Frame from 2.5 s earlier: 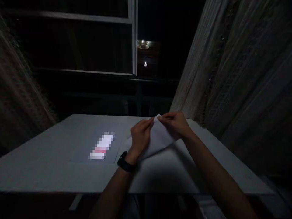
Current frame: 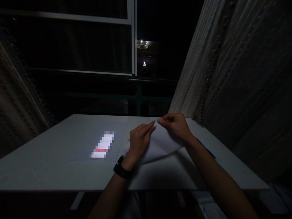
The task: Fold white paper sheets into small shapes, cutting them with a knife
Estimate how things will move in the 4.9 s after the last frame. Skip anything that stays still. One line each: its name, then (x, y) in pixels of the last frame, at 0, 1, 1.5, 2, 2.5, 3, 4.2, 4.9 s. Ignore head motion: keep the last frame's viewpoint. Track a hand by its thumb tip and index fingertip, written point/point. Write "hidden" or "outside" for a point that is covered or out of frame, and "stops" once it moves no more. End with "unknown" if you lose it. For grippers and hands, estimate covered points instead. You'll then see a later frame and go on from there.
white paper sheet: (160, 143) (155, 133) (157, 131) (157, 131) (157, 131) (155, 137) (159, 143) (159, 143)
left hand: (155, 129)/(157, 122) (143, 120)/(141, 117) (145, 123)/(145, 119) (145, 125)/(144, 121) (145, 125)/(144, 120) (146, 127)/(147, 122) (150, 130)/(153, 126) (151, 130)/(152, 125)
right hand: (158, 121)/(159, 123) (169, 132)/(173, 120) (154, 135)/(160, 131) (155, 135)/(160, 131) (154, 135)/(159, 132) (161, 118)/(163, 112) (162, 115)/(164, 120) (155, 120)/(160, 124)

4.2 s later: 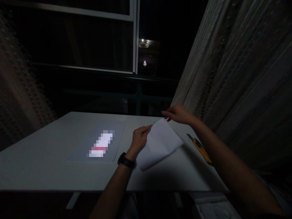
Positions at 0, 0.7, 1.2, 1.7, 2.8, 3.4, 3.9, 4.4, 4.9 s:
white paper sheet: (159, 143) (160, 143) (151, 133) (151, 134) (152, 134) (152, 134) (152, 133) stops
left hand: (151, 130)/(154, 126) (152, 130)/(153, 124) (141, 124)/(139, 121) (140, 125)/(139, 122) (142, 126)/(140, 122) stops
right hand: (163, 115)/(165, 120) (156, 119)/(161, 124) (162, 125)/(159, 121) (154, 137)/(154, 135) (159, 134)/(157, 136) (162, 132)/(160, 133) (164, 126)/(161, 126) (167, 121)/(163, 122) (170, 118)/(167, 121)

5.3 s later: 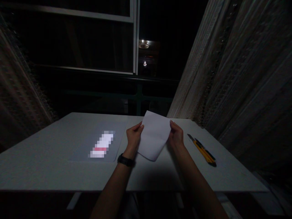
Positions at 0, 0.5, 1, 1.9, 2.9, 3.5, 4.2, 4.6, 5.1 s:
white paper sheet: (154, 134) (152, 134) (154, 133) (157, 129) (153, 135) stops
left hand: (144, 126)/(142, 122) (143, 126)/(140, 122) (144, 126)/(143, 122) (145, 127)/(143, 121) (147, 126)/(149, 126) (145, 124)/(148, 125) (147, 126)/(149, 124) (145, 125)/(147, 123) (145, 126)/(147, 124)
right hand: (170, 122)/(169, 122) (162, 134)/(161, 139) (164, 134)/(164, 142) (166, 130)/(164, 136) (165, 132)/(165, 139) (163, 136)/(165, 143) (164, 138)/(167, 146) (165, 139)/(170, 148) (165, 144)/(170, 153)

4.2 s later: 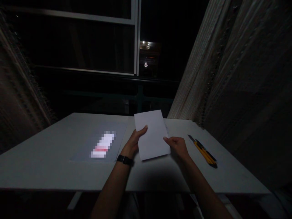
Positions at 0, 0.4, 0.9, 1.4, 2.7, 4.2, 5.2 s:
white paper sheet: (152, 135) (152, 135) (152, 135) (152, 135) (144, 157) (144, 155) (146, 156)
left hand: (147, 126)/(150, 124) (145, 126)/(148, 124) (145, 126)/(147, 124) (144, 126)/(147, 125) (139, 140)/(138, 136) (160, 192)/(164, 178) (160, 186)/(165, 175)
right hand: (165, 138)/(167, 146) (165, 140)/(170, 149) (166, 144)/(170, 153) (166, 147)/(169, 156) (159, 179)/(153, 165) (157, 145)/(156, 145) (158, 143)/(159, 144)

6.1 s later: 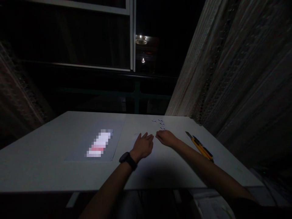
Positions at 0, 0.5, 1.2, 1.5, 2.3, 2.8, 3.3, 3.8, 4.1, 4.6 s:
left hand: (153, 143)/(155, 137) (153, 145)/(155, 138) (155, 148)/(157, 140) (155, 148)/(156, 140) (159, 169)/(158, 158) (160, 182)/(160, 168) (160, 183)/(160, 169) (143, 169)/(146, 158) (144, 170)/(146, 159) (145, 172)/(146, 159)
right hand: (156, 137)/(158, 137) (157, 141)/(157, 142) (159, 162)/(158, 163) (157, 173)/(157, 174) (158, 148)/(160, 148) (157, 140)/(158, 140) (157, 137)/(157, 138) (157, 140)/(158, 140) (159, 152)/(159, 153) (155, 180)/(156, 179)

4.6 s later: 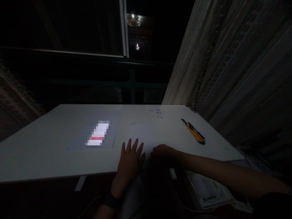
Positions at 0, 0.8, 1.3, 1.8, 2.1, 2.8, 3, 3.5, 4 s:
white paper sheet: (140, 140) (143, 146) (133, 128) (139, 124) (142, 125) (148, 134) (147, 138) (142, 131) (141, 132)
left hand: (143, 155)/(144, 144) (149, 171)/(154, 166) (127, 114)/(128, 112) (129, 109)/(128, 107) (127, 112)/(126, 114) (135, 122)/(135, 124) (139, 127)/(137, 130) (135, 120)/(134, 125) (136, 121)/(135, 125)
right hand: (153, 161)/(154, 160) (162, 146)/(155, 137) (158, 120)/(158, 113) (147, 119)/(147, 120) (155, 114)/(159, 119) (156, 118)/(158, 122) (153, 121)/(155, 124) (155, 120)/(157, 123) (156, 118)/(157, 121)

